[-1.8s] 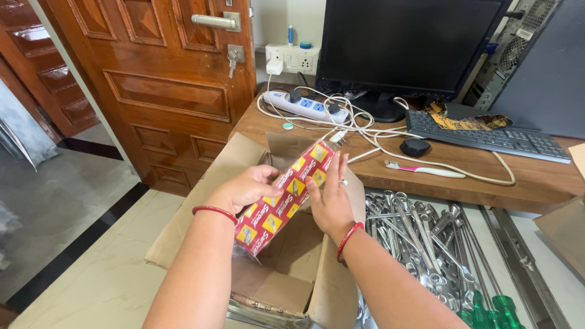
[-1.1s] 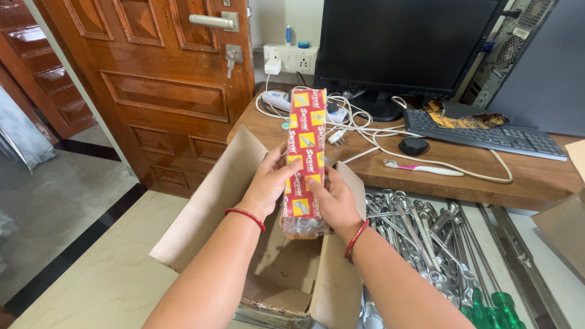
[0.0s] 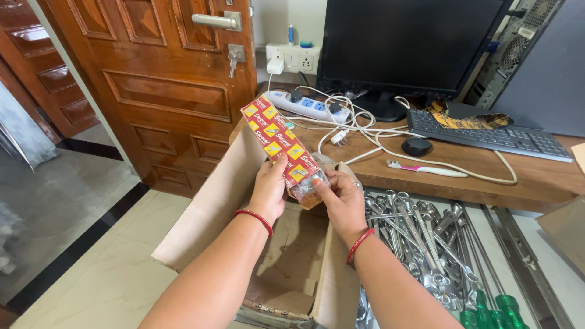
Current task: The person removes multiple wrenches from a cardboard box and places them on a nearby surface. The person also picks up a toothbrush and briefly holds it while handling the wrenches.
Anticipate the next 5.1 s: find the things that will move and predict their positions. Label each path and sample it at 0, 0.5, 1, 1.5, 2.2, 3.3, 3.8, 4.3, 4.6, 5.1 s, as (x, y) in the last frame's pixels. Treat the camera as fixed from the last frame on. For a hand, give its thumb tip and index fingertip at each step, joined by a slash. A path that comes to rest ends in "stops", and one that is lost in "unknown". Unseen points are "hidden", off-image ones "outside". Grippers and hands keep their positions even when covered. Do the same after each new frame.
red and yellow wrench carton: (282, 148) (276, 144) (268, 135) (267, 130) (275, 134) (288, 141) (301, 145) (298, 151) (307, 154) (277, 136)
left hand: (282, 155)/(291, 155) (275, 150)/(287, 152) (264, 146)/(271, 147) (279, 148)/(276, 143) (285, 151)/(283, 143) (294, 154)/(277, 130) (310, 161)/(294, 136) (305, 158)/(292, 139) (311, 163)/(294, 140) (283, 162)/(260, 112)
right hand: (318, 184)/(321, 189) (318, 191)/(316, 196) (321, 203)/(323, 209) (303, 191)/(310, 183) (312, 200)/(308, 192) (311, 227)/(325, 196) (321, 212)/(336, 194) (319, 213)/(326, 193) (325, 203)/(340, 186) (308, 232)/(320, 221)

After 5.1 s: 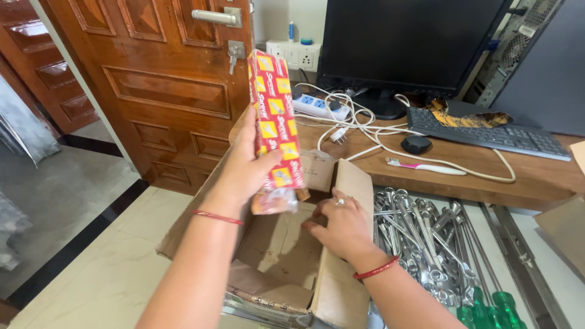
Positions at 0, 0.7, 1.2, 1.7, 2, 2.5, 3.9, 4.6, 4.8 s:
red and yellow wrench carton: (276, 130) (243, 262) (271, 229) (264, 207) (272, 182) hidden (264, 223) stops
large open cardboard box: (277, 241) (282, 247) (291, 248) (289, 247) (285, 244) (287, 227) (284, 227) (279, 225) (278, 226)
left hand: (282, 157)/(259, 106) (243, 239)/(250, 214) (268, 221)/(269, 187) (259, 223)/(258, 209) (268, 202)/(269, 183) (281, 166)/(290, 133) (355, 225)/(346, 167) (359, 223)/(342, 166) (362, 213)/(345, 167)
right hand: (307, 227)/(319, 216) (316, 225)/(319, 195) (321, 229)/(323, 191) (320, 231)/(321, 191) (318, 232)/(322, 178) (321, 203)/(336, 151) (385, 177)/(378, 164) (443, 172)/(437, 165) (432, 164)/(431, 157)

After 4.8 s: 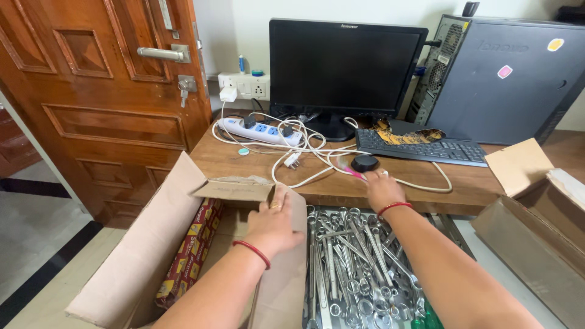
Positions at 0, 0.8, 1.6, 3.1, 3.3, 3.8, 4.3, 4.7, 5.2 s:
pink and white toothbrush: (364, 175) (331, 209) (329, 200) (334, 196) (335, 198) (358, 218) (357, 224) (362, 241) (364, 252)
silver double ring wrench: hidden hidden (376, 236) (379, 253) (379, 253) (389, 240) (388, 234) (389, 228) (391, 223)
left hand: (302, 236)/(284, 193) (333, 212)/(332, 217) (328, 209)/(332, 195) (323, 208)/(337, 190) (323, 209)/(337, 192) (339, 230)/(359, 212) (343, 235)/(361, 220) (344, 245)/(365, 234) (349, 255)/(365, 247)
right hand: (367, 183)/(367, 177) (366, 243)/(367, 236) (376, 234)/(370, 228) (388, 247)/(368, 230) (387, 247)/(367, 229) (405, 240)/(381, 223) (410, 226)/(377, 213) (430, 215)/(378, 207) (438, 208)/(381, 200)

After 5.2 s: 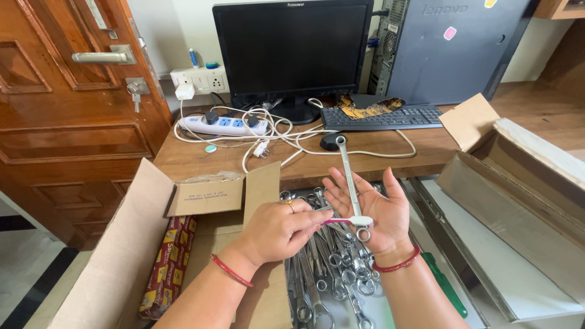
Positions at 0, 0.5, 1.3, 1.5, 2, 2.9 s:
pink and white toothbrush: (329, 221) (328, 220) (303, 186) (293, 180) (287, 176) (315, 201)
silver double ring wrench: (352, 189) (354, 192) (341, 212) (336, 218) (336, 218) (349, 204)
left hand: (314, 226)/(328, 215) (315, 226)/(331, 216) (291, 197)/(303, 180) (285, 190)/(293, 175) (280, 187)/(287, 170) (305, 209)/(316, 196)
right hand: (391, 168)/(340, 170) (383, 171)/(344, 170) (346, 204)/(327, 185) (341, 213)/(322, 193) (339, 212)/(323, 199) (355, 201)/(342, 182)

